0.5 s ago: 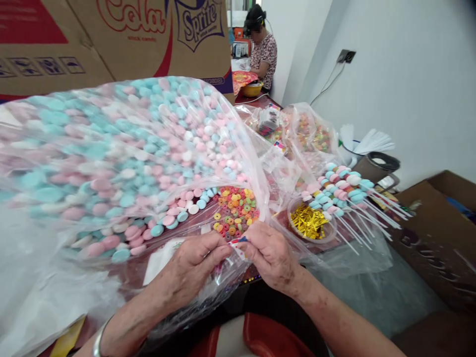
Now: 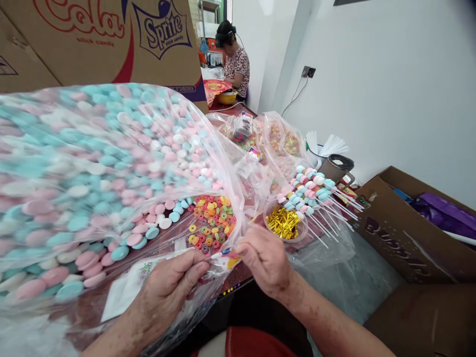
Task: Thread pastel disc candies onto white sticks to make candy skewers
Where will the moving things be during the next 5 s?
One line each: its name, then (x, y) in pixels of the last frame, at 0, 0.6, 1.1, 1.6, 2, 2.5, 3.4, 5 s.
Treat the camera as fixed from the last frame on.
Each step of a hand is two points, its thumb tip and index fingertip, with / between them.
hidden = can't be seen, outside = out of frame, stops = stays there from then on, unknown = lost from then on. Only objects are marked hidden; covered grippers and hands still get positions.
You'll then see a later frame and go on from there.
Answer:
clear printed candy wrapper: (208, 270) (206, 269) (193, 273) (191, 276) (194, 281) (191, 282) (185, 293) (183, 296)
pink and blue candy skewer: hidden hidden (263, 233) (255, 246) (250, 253) (243, 259) (221, 272) (210, 277)
left hand: (206, 264)/(204, 280) (211, 262)/(206, 276) (199, 261)/(197, 278) (200, 257)/(195, 280) (203, 267)/(195, 288) (202, 263)/(194, 285) (215, 306)/(217, 294) (196, 315)/(194, 301)
right hand: (243, 244)/(240, 257) (323, 217)/(318, 219) (305, 239)/(292, 232) (298, 245)/(285, 239) (293, 244)/(279, 243) (286, 247)/(274, 248) (264, 255)/(256, 259) (250, 254)/(251, 267)

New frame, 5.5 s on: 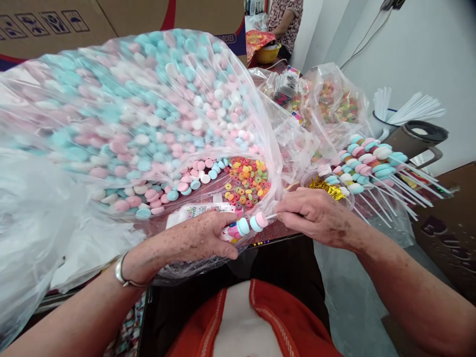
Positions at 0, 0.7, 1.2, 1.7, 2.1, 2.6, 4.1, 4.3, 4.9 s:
clear printed candy wrapper: (222, 236) (229, 239) (227, 244) (238, 240) (243, 232) (231, 233) hidden (240, 226) (229, 243)
pink and blue candy skewer: (241, 228) (238, 234) (238, 238) (244, 236) (249, 228) (243, 229) (259, 182) (243, 221) (235, 236)
left hand: (242, 254)/(236, 239) (249, 259)/(253, 233) (244, 275)/(251, 248) (252, 257)/(253, 234) (258, 247)/(255, 222) (250, 261)/(250, 243) unknown
right hand: (281, 214)/(282, 227) (268, 215)/(269, 228) (270, 218)/(268, 225) (275, 219)/(281, 232) (277, 216)/(278, 229) (280, 215)/(274, 218) (247, 209)/(250, 201) (256, 195)/(254, 201) (256, 212)/(253, 211)

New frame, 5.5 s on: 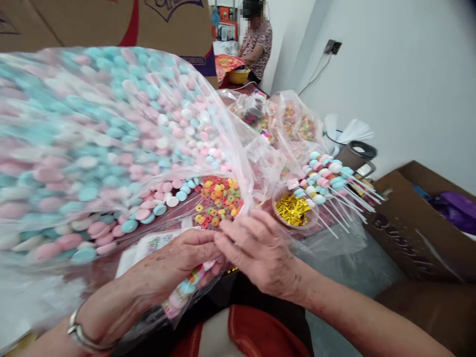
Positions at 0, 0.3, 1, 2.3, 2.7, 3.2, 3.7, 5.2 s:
clear printed candy wrapper: (189, 286) (216, 282) (209, 263) (223, 265) (215, 264) (199, 282) (217, 212) hidden
pink and blue candy skewer: (196, 279) (202, 272) (213, 258) (225, 262) (217, 258) (207, 276) (222, 207) hidden
left hand: (233, 250)/(220, 272) (238, 262)/(231, 278) (224, 244)/(219, 258) (240, 235)/(233, 235) (236, 232)/(229, 236) (233, 271)/(240, 269) (224, 234)/(224, 225) unknown
right hand: (238, 255)/(223, 237) (239, 262)/(242, 263) (288, 192)/(288, 195) (247, 235)/(242, 243) (237, 244)/(231, 242) (237, 268)/(236, 265) (227, 209)/(226, 217) (200, 281)/(198, 297)

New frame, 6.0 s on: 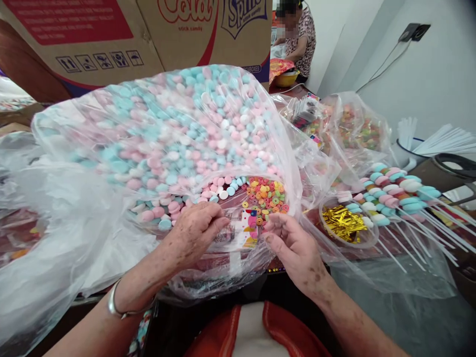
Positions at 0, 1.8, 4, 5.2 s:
clear printed candy wrapper: (234, 231) (259, 233) (251, 251) (240, 263)
blue and white candy skewer: hidden hidden (294, 245) (271, 256)
left hand: (227, 218)/(219, 231) (265, 232)/(257, 242) (271, 259)/(269, 260) (281, 284)/(279, 265)
right hand: (267, 235)/(265, 221) (384, 231)/(381, 238) (348, 245)/(336, 246) (319, 255)/(322, 269)

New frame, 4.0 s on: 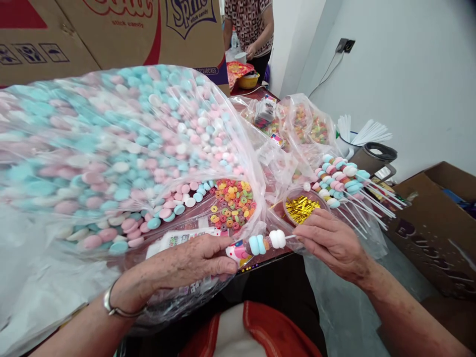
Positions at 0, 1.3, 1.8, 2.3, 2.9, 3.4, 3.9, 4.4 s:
clear printed candy wrapper: (216, 260) (205, 275) (200, 271) (196, 267) (197, 270) (206, 269) (210, 278) (203, 268)
blue and white candy skewer: (259, 244) (237, 260) (243, 264) (227, 255) (224, 267) (223, 266) (219, 274) (216, 266)
left hand: (236, 263)/(237, 265) (247, 287)/(248, 266) (252, 298)/(254, 267) (214, 292)/(212, 264) (210, 303)/(208, 274) (217, 295)/(220, 269) (227, 308)/(230, 275) (215, 296)/(216, 270)
right hand: (303, 235)/(294, 238) (279, 250)/(283, 262) (270, 252)/(272, 266) (268, 243)/(267, 255) (272, 261)/(260, 263) (263, 253)/(270, 270) (255, 255)/(265, 271) (256, 254)/(258, 264)

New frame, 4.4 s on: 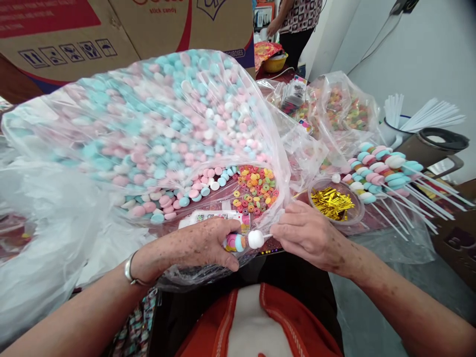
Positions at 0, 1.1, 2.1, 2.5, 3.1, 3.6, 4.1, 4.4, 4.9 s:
clear printed candy wrapper: (227, 243) (232, 236) (225, 232) (233, 237) (224, 251) (235, 245) (235, 235) (230, 234) (221, 233)
blue and white candy skewer: (239, 242) (237, 235) (234, 232) (238, 236) (233, 247) (240, 244) (239, 234) (235, 233) (228, 232)
left hand: (237, 268)/(238, 246) (246, 255)/(248, 233) (236, 244)/(230, 235) (242, 249)/(242, 240) (240, 283)/(241, 261) (250, 270)/(246, 251) (241, 249)/(242, 235) (240, 238)/(244, 237) (223, 244)/(228, 235)
right hand: (278, 235)/(280, 245) (270, 230)/(274, 241) (271, 233)/(270, 241) (262, 234)/(266, 245) (265, 236)/(268, 240) (270, 238)/(279, 253) (268, 232)/(279, 248) (253, 236)/(252, 248) (265, 229)/(267, 244)

